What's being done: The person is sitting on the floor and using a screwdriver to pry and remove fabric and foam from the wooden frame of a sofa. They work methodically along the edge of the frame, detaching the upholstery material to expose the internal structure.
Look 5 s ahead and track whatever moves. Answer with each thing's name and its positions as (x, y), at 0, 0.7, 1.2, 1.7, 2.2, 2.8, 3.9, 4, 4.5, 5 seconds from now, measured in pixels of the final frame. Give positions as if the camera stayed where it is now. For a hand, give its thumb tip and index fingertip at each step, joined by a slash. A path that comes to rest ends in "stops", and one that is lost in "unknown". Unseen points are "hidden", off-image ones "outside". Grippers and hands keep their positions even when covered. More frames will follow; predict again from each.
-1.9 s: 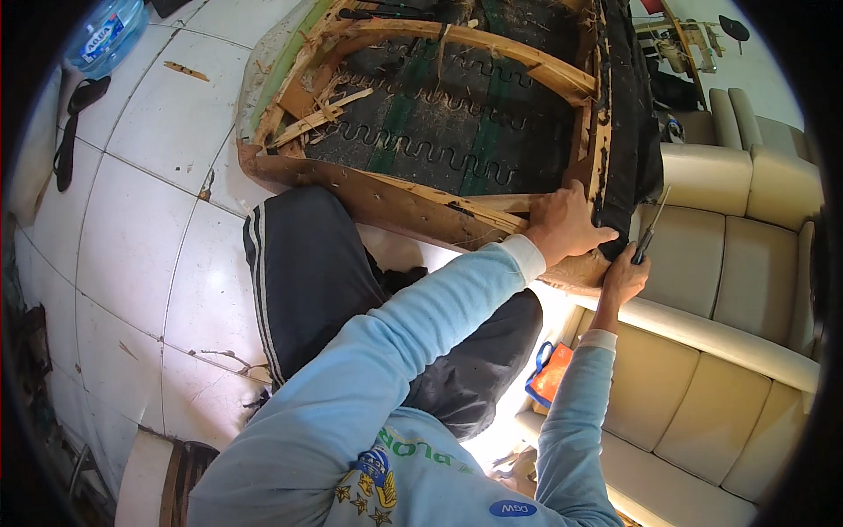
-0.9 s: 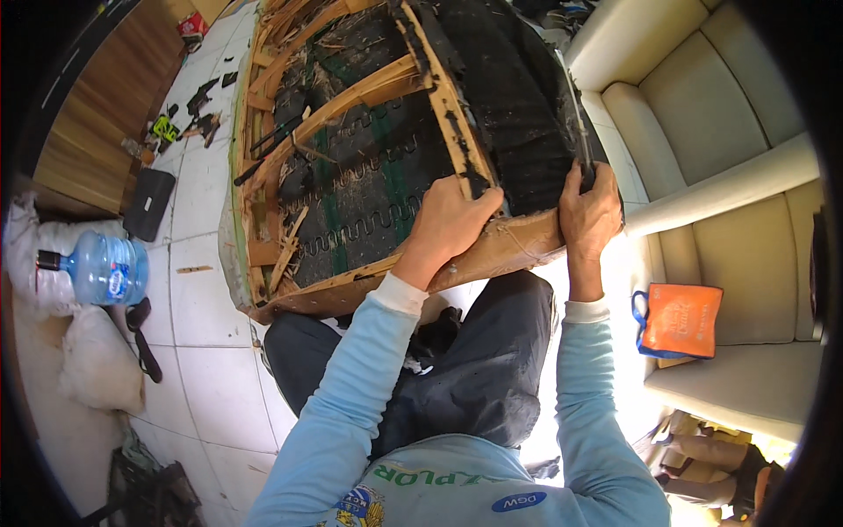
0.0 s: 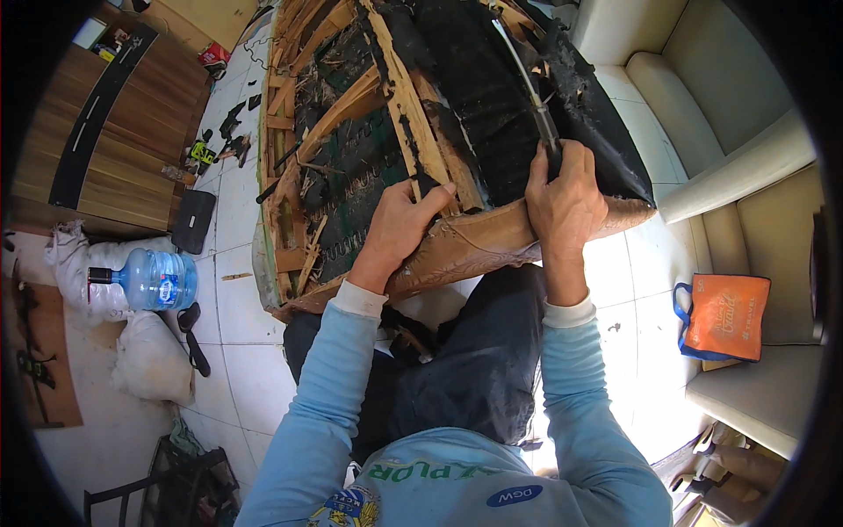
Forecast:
black-handled screwdriver: (537, 105) (534, 105) (435, 182) (499, 230) (525, 296) (529, 285) (491, 309) (480, 300) (477, 298) (468, 304)
stripped wooden sofa frame with torn upholstery: (428, 138) (444, 140) (415, 157) (402, 163) (390, 181) (380, 179) (386, 176) stops
left hand: (448, 187)/(445, 197) (446, 184)/(439, 195) (446, 255)/(432, 234) (502, 276)/(498, 273) (452, 270)/(433, 255) (442, 247)/(433, 236) (465, 249)/(428, 219) (462, 248)/(428, 219) (457, 244)/(429, 221) (459, 242)/(428, 222)
right hand: (542, 148)/(560, 151) (538, 147)/(557, 151) (486, 221)/(495, 204) (526, 272)/(532, 245) (553, 334)/(548, 311) (561, 318)/(552, 298) (495, 344)/(503, 320) (479, 346)/(489, 317) (473, 335)/(481, 305) (482, 323)/(461, 332)

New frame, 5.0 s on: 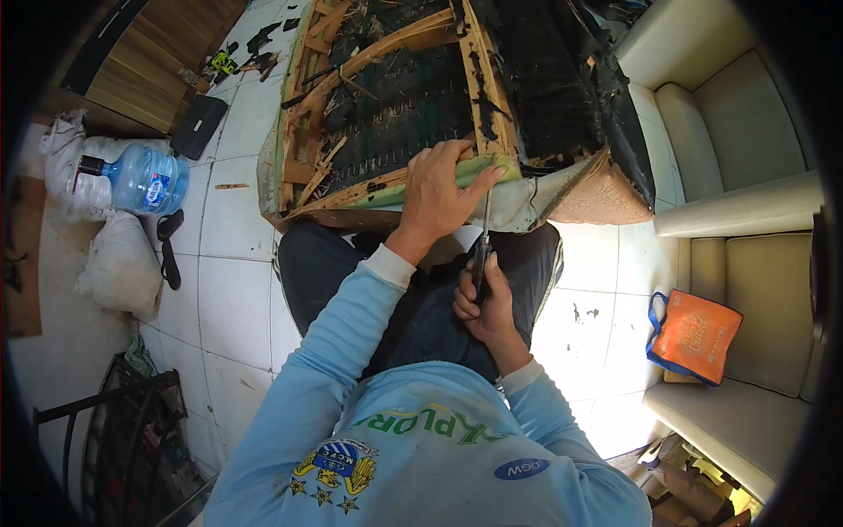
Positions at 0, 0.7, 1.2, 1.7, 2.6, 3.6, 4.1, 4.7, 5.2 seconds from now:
black-handled screwdriver: (485, 237) (479, 231) (540, 241) (505, 272) (543, 226) (546, 216) (527, 215) (537, 213) (532, 220)
stripped wooden sofa frame with torn upholstery: (454, 95) (450, 89) (455, 86) (479, 90) (492, 98) (479, 91) stops
left hand: (498, 170)/(471, 148) (500, 171)/(471, 150) (501, 177)/(470, 141) (496, 244)/(496, 207) (502, 238)/(506, 225) (494, 200)/(498, 174) stops
right hand: (495, 257)/(471, 263) (484, 242)/(466, 253) (551, 240)/(502, 261) (511, 295)/(508, 292) (552, 265)/(557, 232) (562, 241)/(552, 219) (538, 254)/(538, 239) (553, 249)/(551, 233) (535, 251)/(538, 247)

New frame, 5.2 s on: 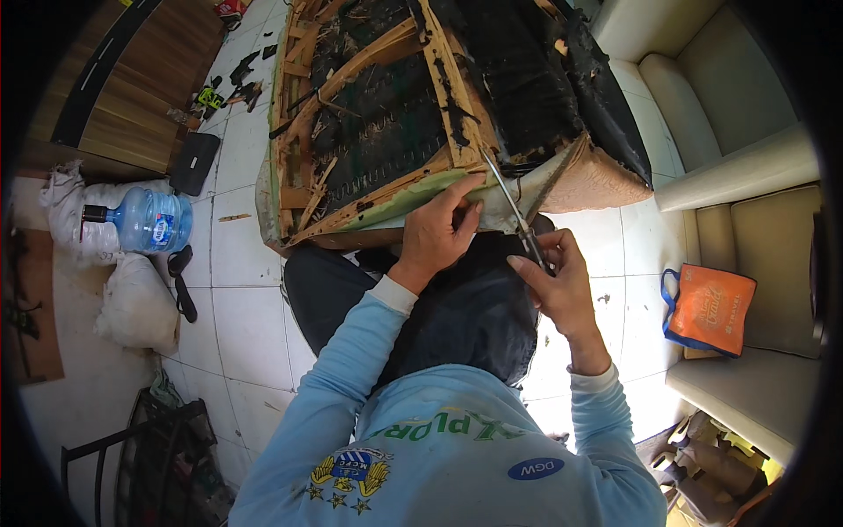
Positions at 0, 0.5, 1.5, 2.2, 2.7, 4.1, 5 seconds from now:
black-handled screwdriver: (519, 219) (510, 213) (534, 207) (546, 203) (535, 208) (546, 191) (542, 191)
stripped wooden sofa frame with torn upholstery: (444, 99) (447, 97) (432, 89) (401, 100) (396, 95) (399, 95) (388, 101)
left hand: (478, 207)/(478, 176) (480, 207)/(480, 176) (478, 198)/(470, 175) (470, 185)/(457, 169) (471, 182)/(458, 161) (466, 181)/(437, 141) (451, 160)/(426, 152)
right hand: (524, 250)/(529, 245) (536, 225)/(507, 238) (554, 246)/(554, 217) (580, 238)/(567, 210) (570, 247)/(556, 220) (579, 222)/(570, 192) (572, 221)/(563, 195)

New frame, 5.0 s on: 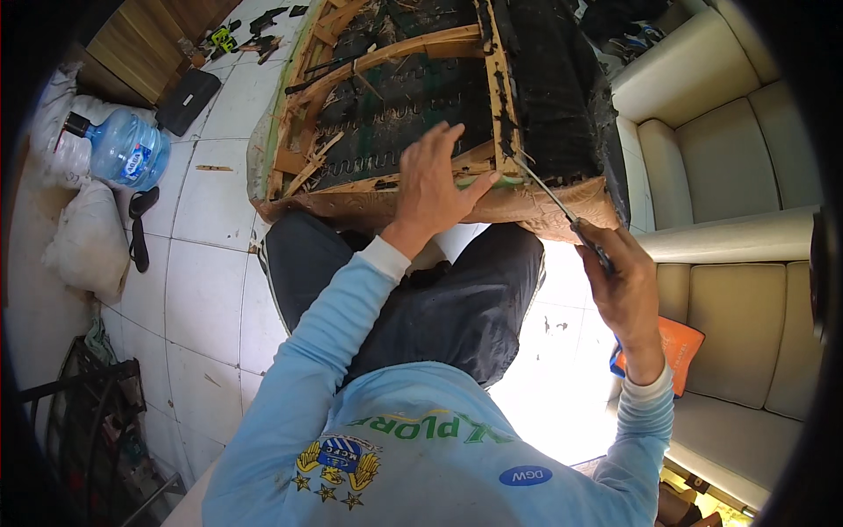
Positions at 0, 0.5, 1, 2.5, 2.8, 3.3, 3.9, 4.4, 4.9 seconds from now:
black-handled screwdriver: (569, 215) (566, 214) (595, 197) (566, 228) (561, 223) (564, 219) (575, 206) (589, 156) (582, 162)
stripped wooden sofa frame with torn upholstery: (448, 92) (450, 96) (449, 92) (472, 95) (465, 91) (455, 89) stops
left hand: (490, 166)/(465, 151) (494, 178)/(462, 173) (492, 178)/(465, 160) (510, 151)/(508, 142) (487, 135)/(486, 120) (505, 139)/(499, 131) (519, 180)/(484, 166) (514, 184)/(474, 167) (510, 180)/(472, 167)
right hand: (587, 247)/(587, 223) (580, 247)/(581, 222) (598, 238)/(603, 218) (574, 269)/(581, 246) (577, 259)/(582, 234) (582, 256)/(586, 233) (594, 239)/(592, 215) (623, 177)/(610, 156) (613, 184)/(605, 165)

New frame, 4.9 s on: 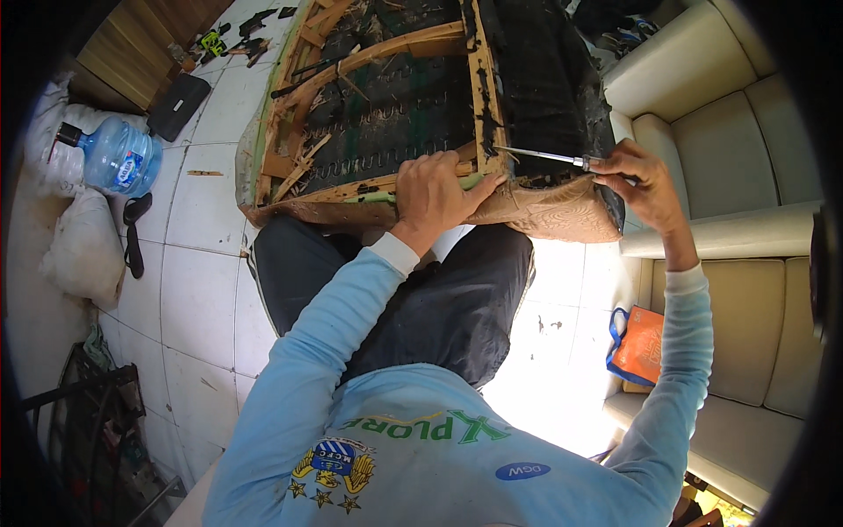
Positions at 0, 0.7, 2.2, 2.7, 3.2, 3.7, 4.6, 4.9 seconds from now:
black-handled screwdriver: (569, 159) (561, 168) (531, 220) (519, 217) (526, 215) (545, 192) (585, 108) (557, 92)
stripped wooden sofa frame with torn upholstery: (435, 92) (433, 90) (443, 87) (442, 82) (440, 85) (434, 85) (425, 90) (416, 88)
left hand: (495, 180)/(456, 167) (492, 181)/(455, 165) (490, 169)/(494, 132) (489, 150)/(492, 138) (474, 149)/(482, 125) (478, 160)/(495, 139) (494, 179)/(465, 147) (496, 178)/(467, 156)
right hand: (602, 181)/(593, 162) (586, 185)/(580, 170) (533, 263)/(539, 229) (526, 267)/(531, 233) (533, 254)/(538, 219) (542, 241)/(551, 207) (543, 138)/(551, 111) (520, 111)/(523, 88)

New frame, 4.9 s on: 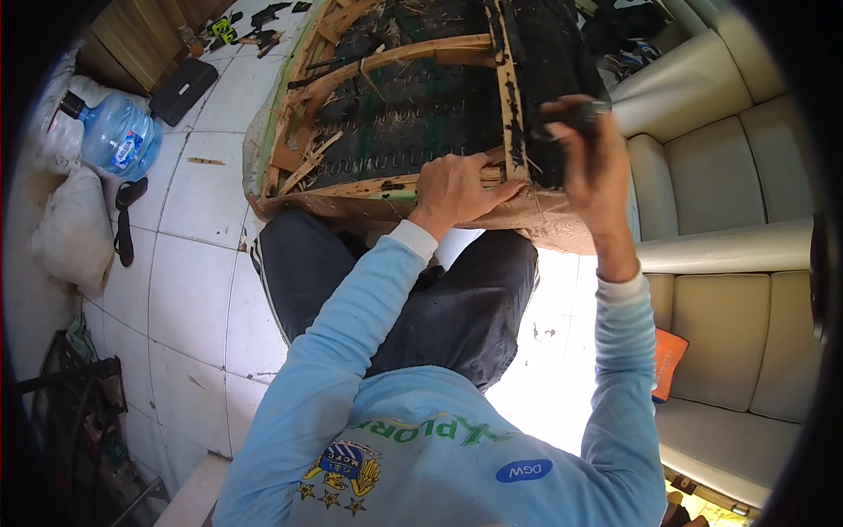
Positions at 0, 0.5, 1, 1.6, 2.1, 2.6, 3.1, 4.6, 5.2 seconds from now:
black-handled screwdriver: (590, 112) (583, 109) (562, 216) (528, 222) (617, 146) (616, 151) (638, 157) (497, 235) (478, 233)
stripped wooden sofa frame with torn upholstery: (448, 92) (450, 90) (471, 71) (499, 85) (526, 86) (519, 72) (462, 98) (426, 115) (416, 113)
left hand: (518, 185)/(490, 163) (520, 185)/(494, 164) (526, 142)/(493, 133) (511, 136)/(500, 131) (510, 87)/(491, 90) (508, 99)/(480, 91) (487, 245)/(469, 192) (416, 187)/(414, 180) (414, 204)/(412, 180)
right hand: (555, 125)/(560, 104) (551, 144)/(555, 128) (548, 240)/(550, 235) (517, 255)/(525, 242) (607, 166)/(617, 160) (607, 169)/(615, 164) (617, 176)/(627, 178) (517, 267)/(511, 235) (501, 258)/(496, 230)

